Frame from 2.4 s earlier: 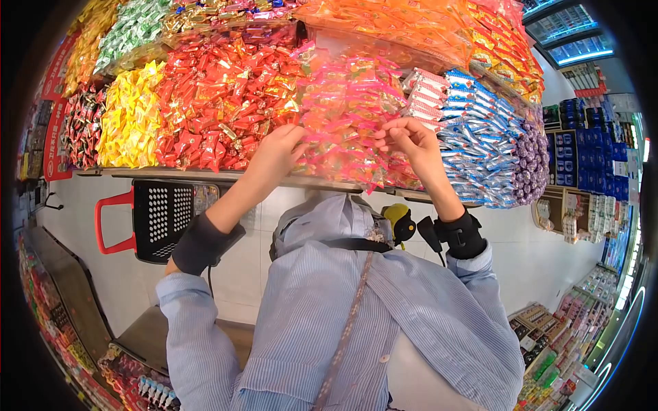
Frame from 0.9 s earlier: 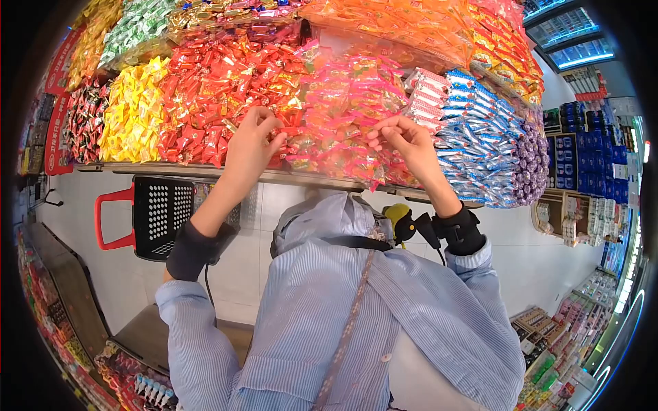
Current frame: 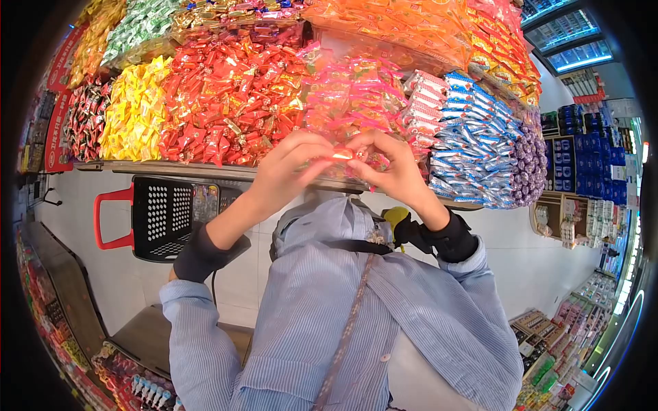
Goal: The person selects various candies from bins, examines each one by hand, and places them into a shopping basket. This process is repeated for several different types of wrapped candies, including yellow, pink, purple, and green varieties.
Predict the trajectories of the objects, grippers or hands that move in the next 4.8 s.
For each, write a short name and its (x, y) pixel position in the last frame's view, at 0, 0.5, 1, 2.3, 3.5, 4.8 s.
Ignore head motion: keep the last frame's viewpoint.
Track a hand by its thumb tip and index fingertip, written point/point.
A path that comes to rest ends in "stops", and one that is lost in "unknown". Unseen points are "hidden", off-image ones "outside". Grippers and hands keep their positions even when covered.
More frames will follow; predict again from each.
red and gold wrapped candy: (340, 155) (335, 153) (247, 80) hidden hidden hidden
pink wrapped candy: (314, 51) (314, 51) (314, 51) (314, 51) (314, 53) (327, 86)
left hand: (327, 164)/(330, 152) (321, 161)/(325, 149) (251, 92)/(247, 83) (273, 160)/(272, 149) (309, 54)/(305, 46) (316, 102)/(323, 94)
right hand: (353, 164)/(353, 147) (351, 166)/(348, 151) (368, 148)/(364, 138) (376, 147)/(370, 141) (389, 145)/(384, 140) (384, 140)/(380, 135)

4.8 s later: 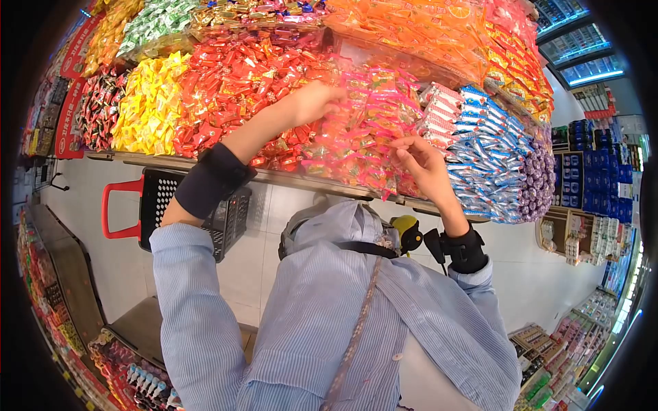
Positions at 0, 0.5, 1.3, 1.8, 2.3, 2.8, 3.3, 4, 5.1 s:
left hand: (334, 109)/(341, 102) (339, 110)/(342, 104) (308, 75)/(310, 71) (313, 76)/(313, 63) (320, 83)/(331, 78) (311, 82)/(316, 66) (289, 118)/(288, 100) (304, 163)/(305, 154) (280, 233)/(278, 222)

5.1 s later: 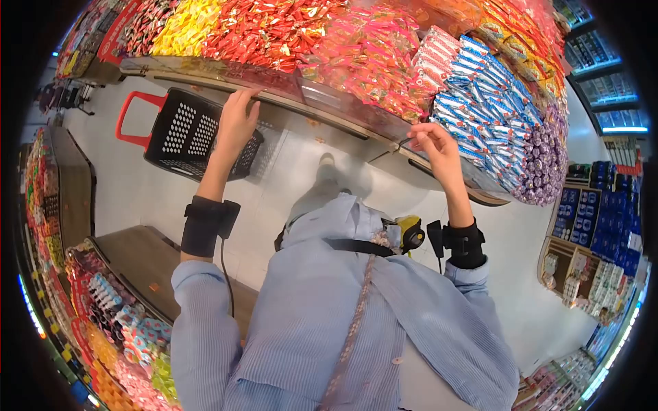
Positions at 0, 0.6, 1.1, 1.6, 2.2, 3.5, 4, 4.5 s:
left hand: (258, 103)/(258, 91) (202, 171)/(197, 161) (167, 178)/(164, 171) (154, 177)/(152, 172) (166, 171)/(165, 171) (213, 154)/(211, 151) (226, 145)/(226, 142) (245, 143)/(247, 140)
right hand: (420, 133)/(413, 129) (337, 135)/(331, 133) (236, 128)/(236, 128) (194, 121)/(195, 122) (202, 103)/(203, 105) (227, 139)/(228, 142) (216, 122)/(217, 125) (218, 123)/(220, 123)

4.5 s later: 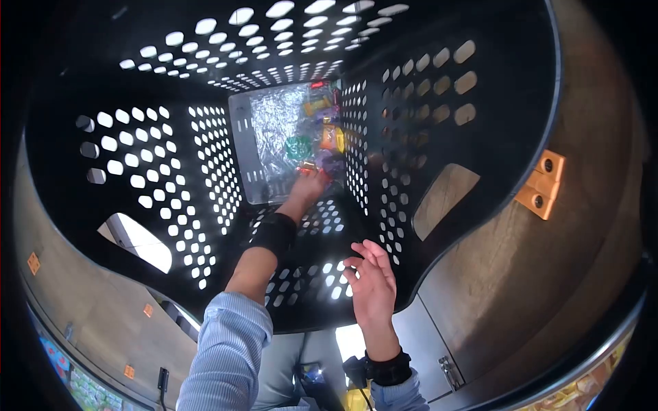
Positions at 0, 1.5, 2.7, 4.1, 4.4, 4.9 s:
left hand: (317, 187)/(323, 181) (309, 239)/(306, 227) unknown
right hand: (369, 260)/(365, 241) (365, 406)/(356, 383) unknown

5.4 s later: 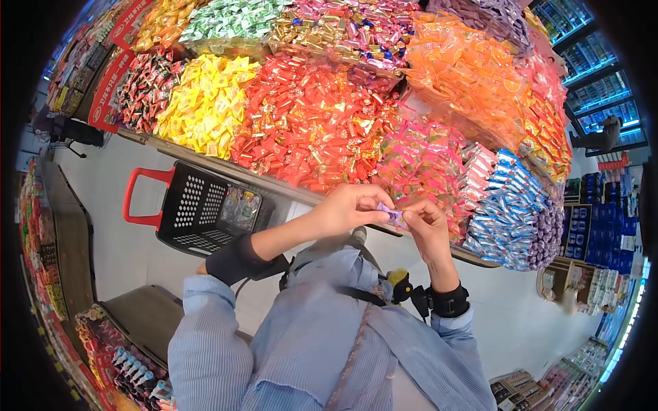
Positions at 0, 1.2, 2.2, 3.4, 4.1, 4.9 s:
purple wrapped candy: (392, 214) (511, 68) hidden hidden hidden hidden
left hand: (386, 220)/(390, 211) (506, 71)/(509, 61) outside outside (514, 1)/outside (352, 145)/(341, 126)
right hand: (407, 215)/(407, 213) (502, 179)/(491, 176) (543, 38)/(539, 34) (508, 2)/outside (570, 39)/(566, 30) (517, 171)/(511, 153)

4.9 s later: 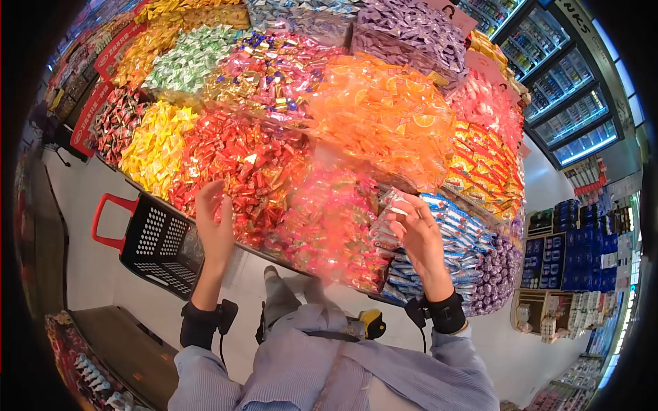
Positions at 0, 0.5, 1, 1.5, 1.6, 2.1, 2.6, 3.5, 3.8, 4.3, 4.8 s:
left hand: (227, 198)/(219, 182) (134, 270)/(126, 263) (118, 302)/(115, 299) (124, 284)/(121, 282) (125, 275)/(122, 274) (137, 265)/(136, 263) unknown
right hand: (411, 216)/(408, 196) (235, 255)/(232, 242) (166, 256)/(166, 251) (150, 234)/(150, 234) (150, 229)/(150, 229) (161, 237)/(162, 237) (179, 251)/(180, 248) (201, 245)/(200, 243) (205, 244)/(205, 243) (209, 244)/(207, 240) (210, 246)/(209, 243)

